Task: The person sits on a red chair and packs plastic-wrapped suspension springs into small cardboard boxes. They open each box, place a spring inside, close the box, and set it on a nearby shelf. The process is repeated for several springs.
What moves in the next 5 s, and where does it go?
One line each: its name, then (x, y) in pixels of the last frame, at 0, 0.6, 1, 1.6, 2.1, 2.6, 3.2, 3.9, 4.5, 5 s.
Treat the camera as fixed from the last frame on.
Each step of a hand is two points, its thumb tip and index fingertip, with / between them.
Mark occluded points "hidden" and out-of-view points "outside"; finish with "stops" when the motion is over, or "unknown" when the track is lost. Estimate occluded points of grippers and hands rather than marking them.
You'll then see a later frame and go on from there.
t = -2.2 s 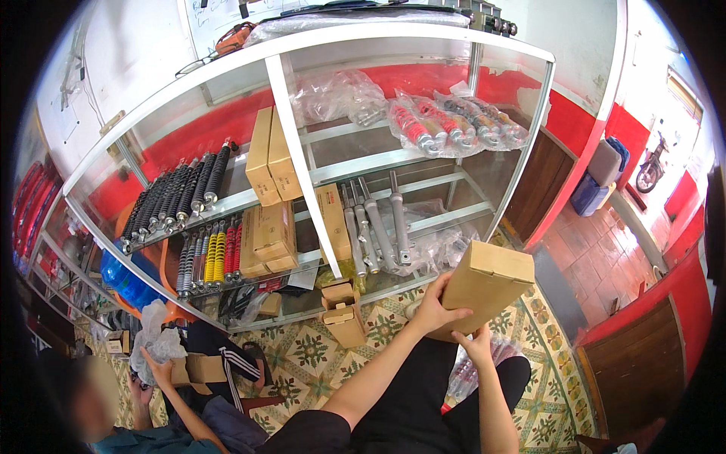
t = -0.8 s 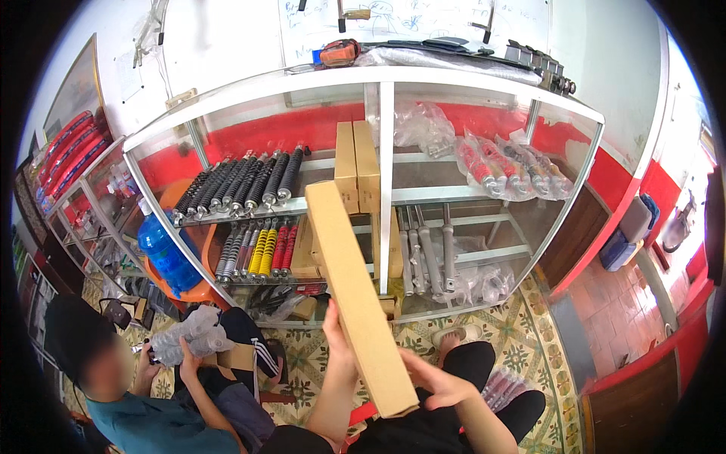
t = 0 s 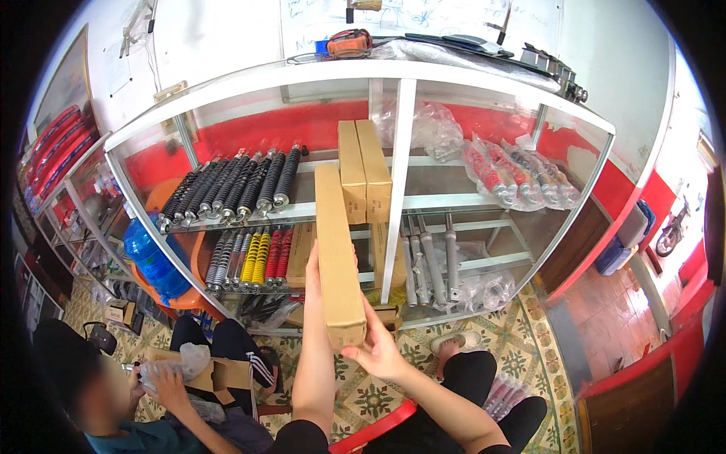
closed long cardboard box: (338, 255) (327, 190) (325, 170) (325, 168) (324, 177) stops
open cardboard box with flaps: (378, 351) (378, 351) (378, 351) (378, 351) (378, 351) (378, 353) (381, 353) (548, 303) (541, 372) (538, 371)
left hand: (319, 242)/(347, 244) (340, 222)/(315, 185) (334, 194)/(316, 166) (335, 221)/(321, 179) (330, 220)/(302, 196) (366, 359)/(367, 340) (365, 350)/(365, 351) (522, 315)/(537, 314) (543, 385)/(553, 377) (544, 373)/(555, 353)
right hand: (342, 351)/(361, 295) (327, 265)/(343, 241) (336, 302)/(340, 286) (398, 340)/(396, 332) (436, 373)/(436, 364) (437, 412)/(438, 402) (434, 412)/(435, 401) (461, 400)/(477, 385) (523, 399)/(545, 384) (515, 401)/(533, 387)

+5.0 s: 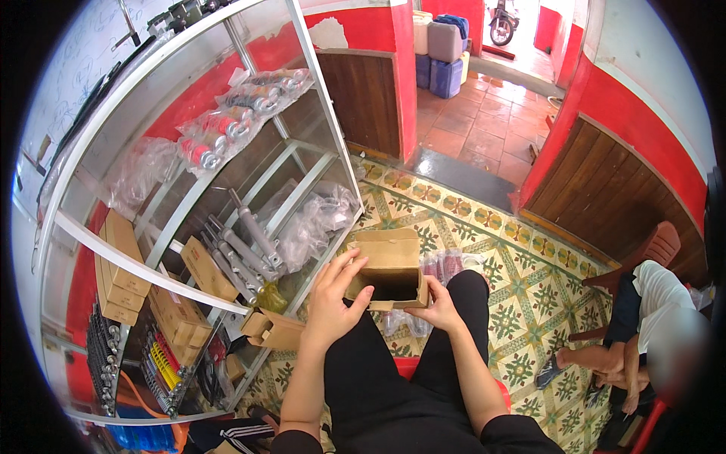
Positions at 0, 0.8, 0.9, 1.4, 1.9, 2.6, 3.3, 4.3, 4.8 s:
open cardboard box with flaps: (386, 276) (386, 287) (390, 286) (396, 299) (404, 301) (397, 306) (403, 312) (405, 314) (415, 314)
left hand: (371, 289)/(365, 259) (383, 329)/(358, 265) (377, 326)/(342, 262) (386, 319)/(375, 287) (393, 317)/(383, 290) (390, 318)/(383, 294) (397, 325)/(393, 299) (397, 326)/(392, 303) (400, 333)/(395, 306)
right hand: (405, 310)/(413, 282) (402, 316)/(409, 286) (402, 318)/(408, 286) (423, 322)/(420, 273) (446, 286)/(437, 290) (436, 294)/(442, 309) (443, 285)/(443, 303) (435, 318)/(428, 288) (439, 286)/(440, 283)

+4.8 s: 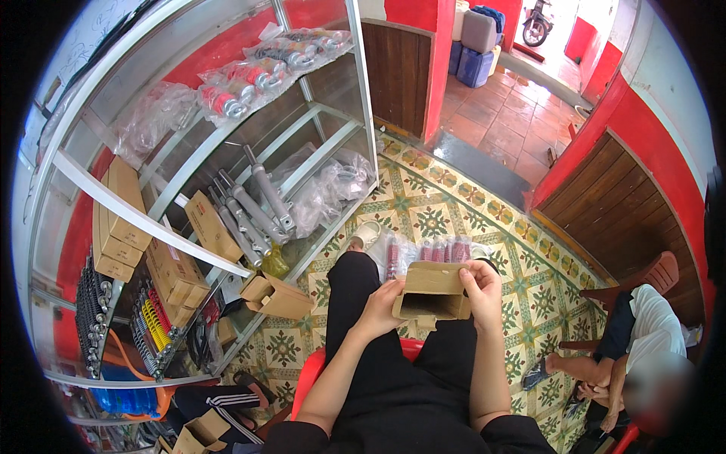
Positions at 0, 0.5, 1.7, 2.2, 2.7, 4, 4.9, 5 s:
open cardboard box with flaps: (432, 296) (436, 296) (398, 185) (412, 198) (410, 197) (275, 204) (306, 216) (306, 214)
plastic-wrapped red suspension spring: (461, 250) (461, 250) (461, 250) (457, 258) (447, 250) (426, 229) (417, 325) (422, 326)
left hand: (413, 314)/(412, 285) (415, 315)/(417, 284) (406, 204)/(394, 195) (416, 215)/(403, 206) (415, 214)/(404, 204) (258, 215)/(223, 207) (301, 244)/(264, 218) (303, 244)/(269, 217)
right hand: (462, 270)/(463, 267) (466, 264)/(466, 254) (424, 295)/(430, 298) (448, 304)/(462, 308) (422, 296)/(428, 300) (457, 295)/(454, 279) (463, 338)/(449, 304) (446, 342)/(429, 308)

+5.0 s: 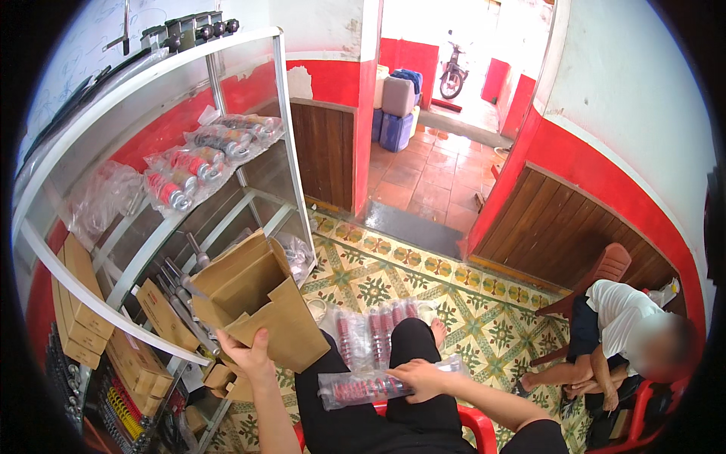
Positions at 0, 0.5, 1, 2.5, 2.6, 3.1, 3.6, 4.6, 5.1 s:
open cardboard box with flaps: (259, 304) (273, 296) (290, 294) (281, 290) (283, 289) (284, 291) (284, 293) (298, 306) (301, 308)
plastic-wrapped red suspension spring: (383, 385) (373, 388) (449, 362) (486, 363) (489, 362) (485, 367) (479, 372) (468, 370) (469, 368)
left hand: (261, 331)/(225, 309) (278, 327)/(242, 303) (288, 326)/(254, 297) (279, 335)/(245, 305) (280, 335)/(246, 305) (280, 335)/(248, 304) (282, 336)/(249, 306) (291, 339)/(261, 304) (295, 341)/(263, 305)
right hand: (413, 395)/(388, 369) (374, 400)/(358, 379) (463, 380)/(463, 348) (498, 368)/(515, 317) (501, 364)/(522, 308) (499, 359)/(508, 314) (512, 384)/(498, 335) (488, 370)/(493, 357) (489, 351)/(495, 352)

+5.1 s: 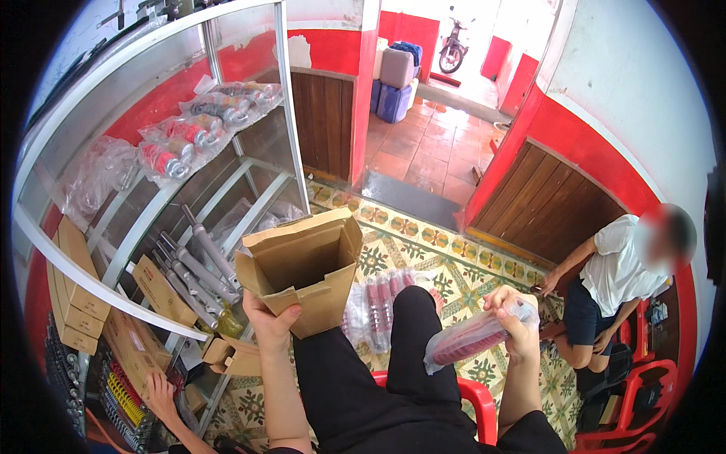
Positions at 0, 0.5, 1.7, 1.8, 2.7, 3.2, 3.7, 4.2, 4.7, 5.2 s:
open cardboard box with flaps: (304, 272) (310, 275) (336, 278) (337, 279) (348, 292) (351, 310) (351, 309) (319, 301) (312, 267) (272, 275)
plastic-wrapped red suspension spring: (479, 334) (473, 334) (547, 223) (541, 220) (532, 232) (499, 282) (389, 301) (295, 264) (265, 274) (249, 279)
left hand: (299, 308)/(263, 272) (302, 307)/(269, 263) (333, 309)/(307, 265) (338, 309)/(312, 265) (337, 314)/(314, 265) (338, 335)/(324, 276) (337, 335)/(309, 274) (321, 317)/(280, 262) (316, 310)/(289, 269) (293, 314)/(275, 292)
right hand: (496, 317)/(500, 319) (490, 302)/(490, 309) unknown

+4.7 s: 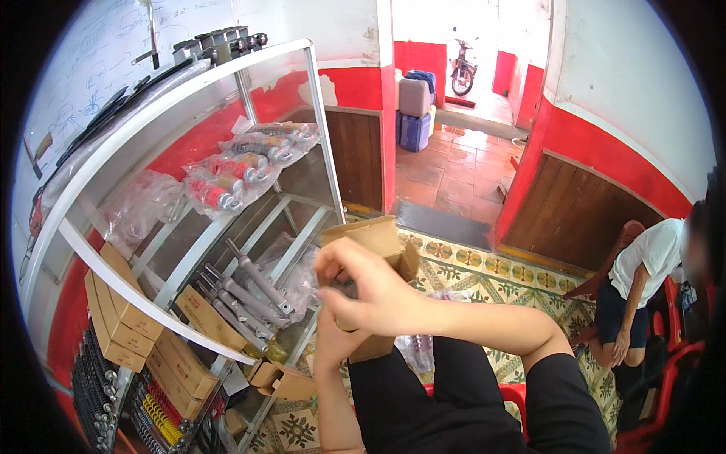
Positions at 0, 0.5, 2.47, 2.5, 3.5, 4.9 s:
open cardboard box with flaps: (369, 284) (331, 294) (339, 362) (338, 360) (311, 300) (327, 295)
plastic-wrapped red suspension spring: (332, 289) (310, 298) hidden hidden (276, 301) (306, 293)
plastic-wrapped red suspension spring: (417, 337) (417, 337) (414, 342) (415, 340) (417, 285) (431, 375)
left hand: (374, 321)/(347, 287) (352, 327)/(334, 309) (333, 307)/(333, 309) (323, 309)/(324, 310) (322, 327)/(291, 313) (347, 321)/(315, 304)
right hand: (326, 295)/(323, 269) (426, 212)/(425, 211) (408, 370)/(417, 369) (408, 368)/(415, 368) (437, 348)/(433, 339) (426, 390)/(416, 370)

